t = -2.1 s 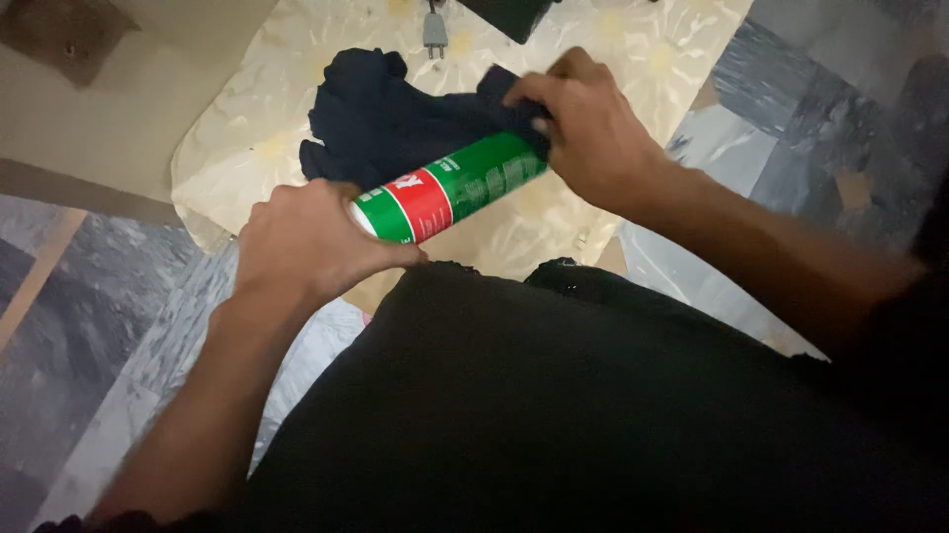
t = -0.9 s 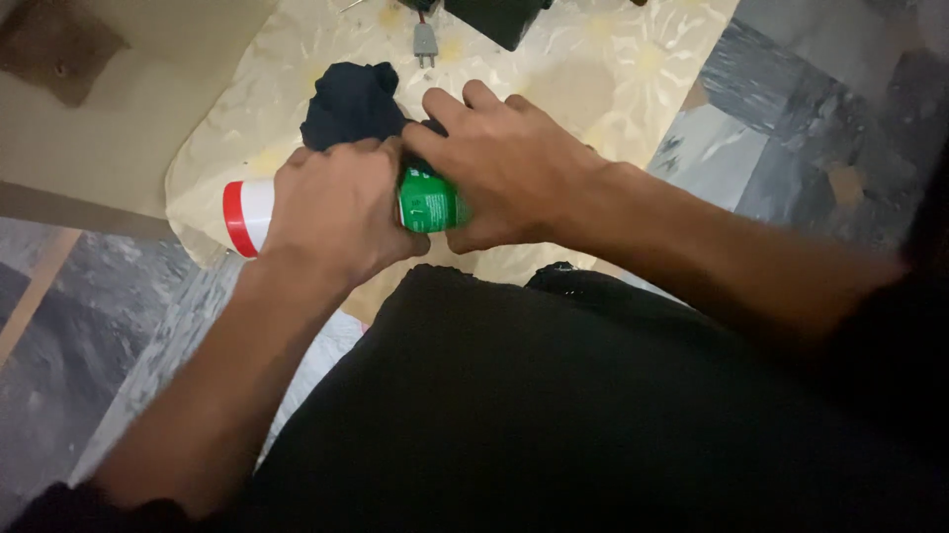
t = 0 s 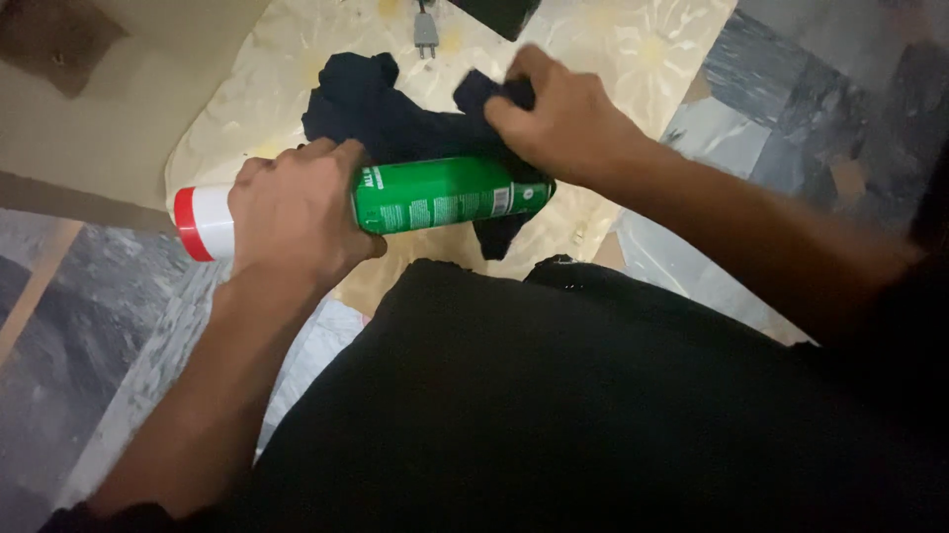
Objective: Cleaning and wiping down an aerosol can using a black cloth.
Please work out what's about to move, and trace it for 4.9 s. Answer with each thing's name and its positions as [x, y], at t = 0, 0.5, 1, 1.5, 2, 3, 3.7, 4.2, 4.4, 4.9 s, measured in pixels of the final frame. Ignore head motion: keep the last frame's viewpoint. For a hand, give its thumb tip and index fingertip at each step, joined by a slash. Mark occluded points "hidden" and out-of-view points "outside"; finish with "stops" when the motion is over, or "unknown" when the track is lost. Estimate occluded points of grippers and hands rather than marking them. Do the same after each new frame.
green aerosol can with red cap: [366, 203] [345, 197] [358, 196] [356, 199] [348, 208] [358, 207] [376, 213] [354, 180] [347, 182] [341, 150]
black cloth: [415, 130] [434, 129] [436, 128] [442, 130] [425, 116] [434, 126] [437, 122] [467, 146] [461, 145] [477, 161]
left hand: [367, 245]/[355, 185] [350, 251]/[346, 174] [367, 243]/[373, 172] [362, 245]/[371, 175] [368, 265]/[363, 190] [368, 257]/[368, 182] [427, 274]/[387, 175] [408, 230]/[394, 151] [404, 233]/[389, 151] [386, 185]/[412, 121]
right hand: [497, 113]/[517, 89] [508, 157]/[529, 95] [526, 126]/[530, 101] [528, 118]/[546, 92] [528, 146]/[521, 108] [528, 151]/[527, 117] [530, 143]/[535, 92] [533, 136]/[560, 127] [528, 146]/[557, 118] [525, 173]/[527, 193]

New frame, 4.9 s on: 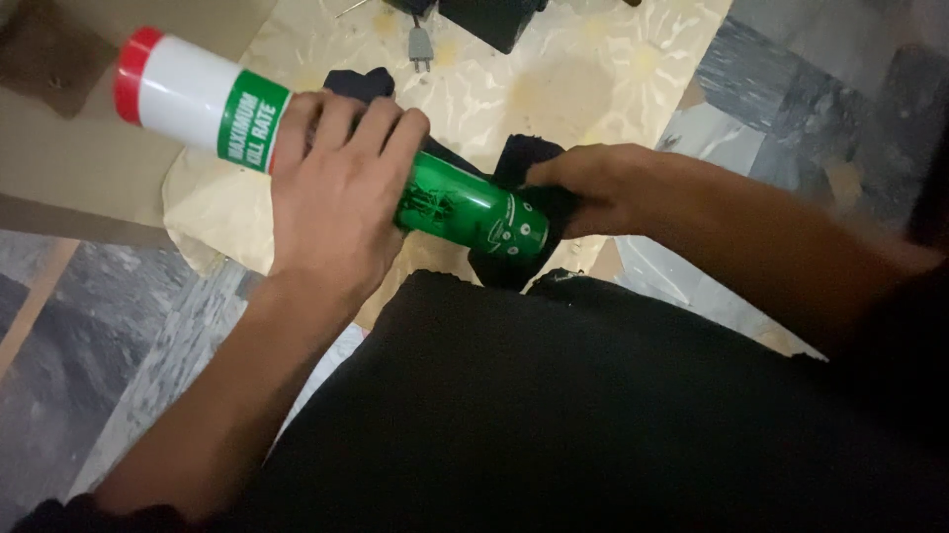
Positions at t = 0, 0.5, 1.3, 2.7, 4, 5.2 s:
green aerosol can with red cap: [344, 160] [346, 213] [325, 149] [443, 147] [419, 183] [414, 189]
black cloth: [482, 167] [456, 150] [461, 149] [408, 189] [446, 131] [424, 158]
left hand: [390, 194]/[415, 130] [430, 274]/[398, 190] [370, 181]/[404, 144] [398, 213]/[261, 43] [449, 208]/[409, 136] [452, 210]/[405, 148]
right hand: [530, 179]/[533, 198] [522, 167]/[533, 132] [511, 167]/[533, 112] [511, 244]/[493, 150] [427, 166]/[423, 96] [426, 188]/[407, 134]

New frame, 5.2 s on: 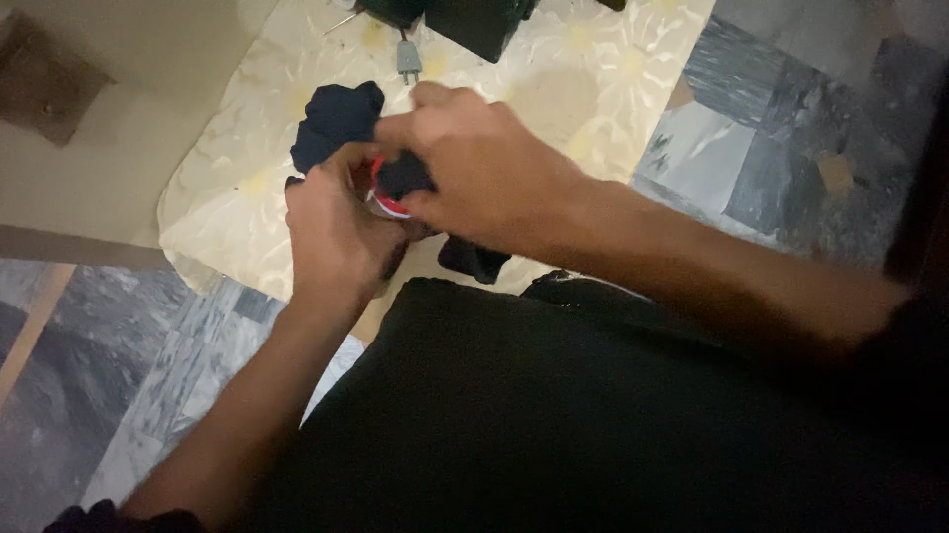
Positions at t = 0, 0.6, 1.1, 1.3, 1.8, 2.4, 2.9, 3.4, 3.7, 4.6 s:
green aerosol can with red cap: [397, 204] [398, 199] [405, 205] [394, 204] [393, 200] [392, 200] [409, 202] [404, 201] [410, 192] [431, 208]
black cloth: [403, 175] [418, 171] [433, 162] [396, 176] [398, 175] [393, 171] [422, 149] [414, 145] [452, 187] [391, 144]
left hand: [435, 224]/[388, 165] [432, 221]/[393, 156] [427, 230]/[392, 161] [429, 221]/[387, 160] [432, 210]/[393, 154] [426, 219]/[386, 152] [430, 228]/[398, 157] [430, 224]/[390, 156] [442, 214]/[403, 141] [449, 232]/[390, 75]
right hand: [406, 203]/[386, 152] [427, 198]/[404, 151] [444, 171]/[422, 133] [413, 203]/[378, 159] [417, 200]/[412, 154] [415, 198]/[383, 146] [441, 158]/[420, 118] [440, 148]/[410, 112] [468, 167]/[451, 132] [451, 231]/[392, 144]

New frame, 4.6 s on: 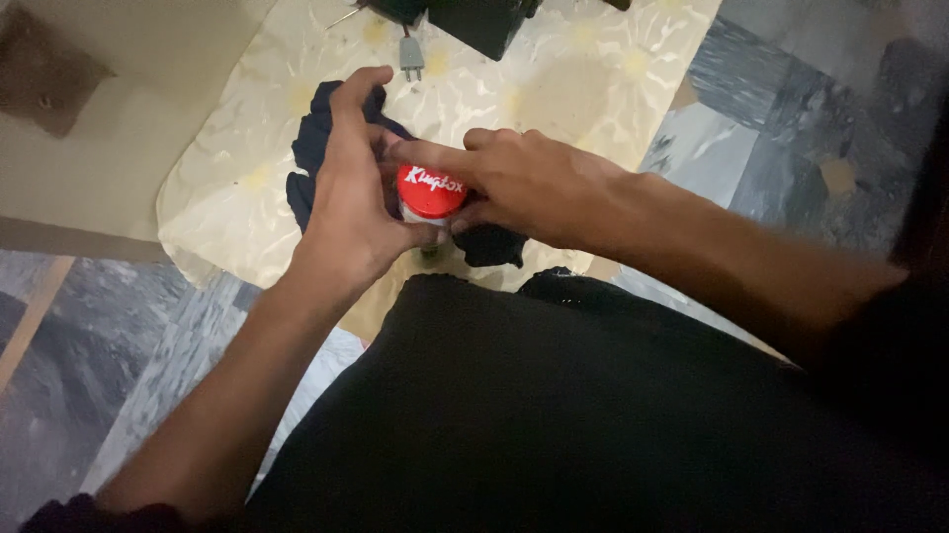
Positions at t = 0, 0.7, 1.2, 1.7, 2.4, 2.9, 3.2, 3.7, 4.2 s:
green aerosol can with red cap: [430, 210] [480, 187] [551, 214] [625, 273] [748, 116] outside outside outside outside
black cloth: [393, 163] [393, 163] [393, 163] [428, 162] [472, 103] [523, 67] [538, 58] [550, 53] [560, 44]
left hand: [448, 235]/[389, 75] [447, 254]/[427, 118] [431, 250]/[458, 162] [477, 234]/[495, 184] [500, 154]/[476, 152] [562, 91]/[546, 55] [584, 68]/[572, 43] [607, 64]/[594, 47] [616, 60]/[604, 41]
right hand: [450, 233]/[391, 145] [492, 205]/[426, 118] [534, 236]/[449, 184] [582, 249]/[490, 228] [626, 166]/[581, 85] [695, 35]/outside outside outside outside

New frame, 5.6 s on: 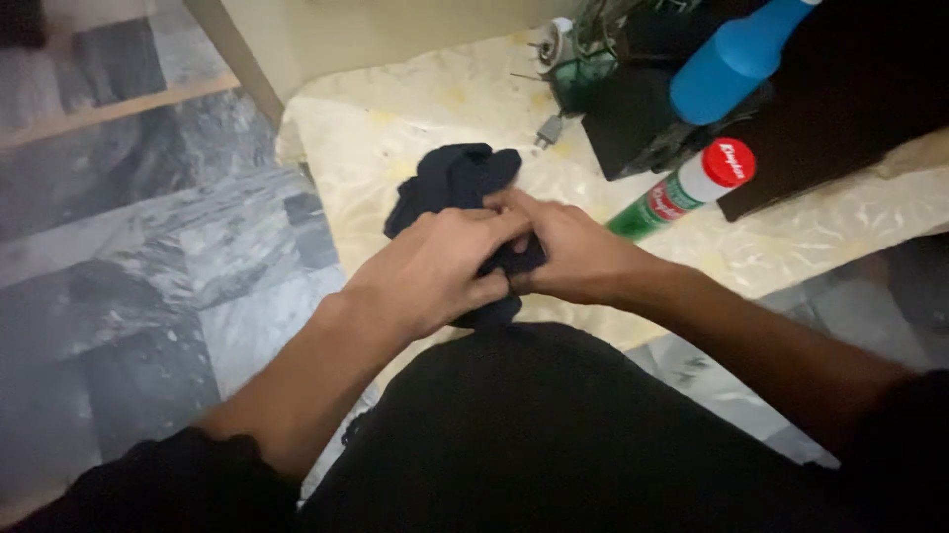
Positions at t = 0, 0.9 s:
black cloth: [463, 207] [436, 235]
left hand: [504, 284]/[514, 245] [439, 307]/[450, 242]
right hand: [503, 287]/[490, 209] [467, 299]/[457, 259]

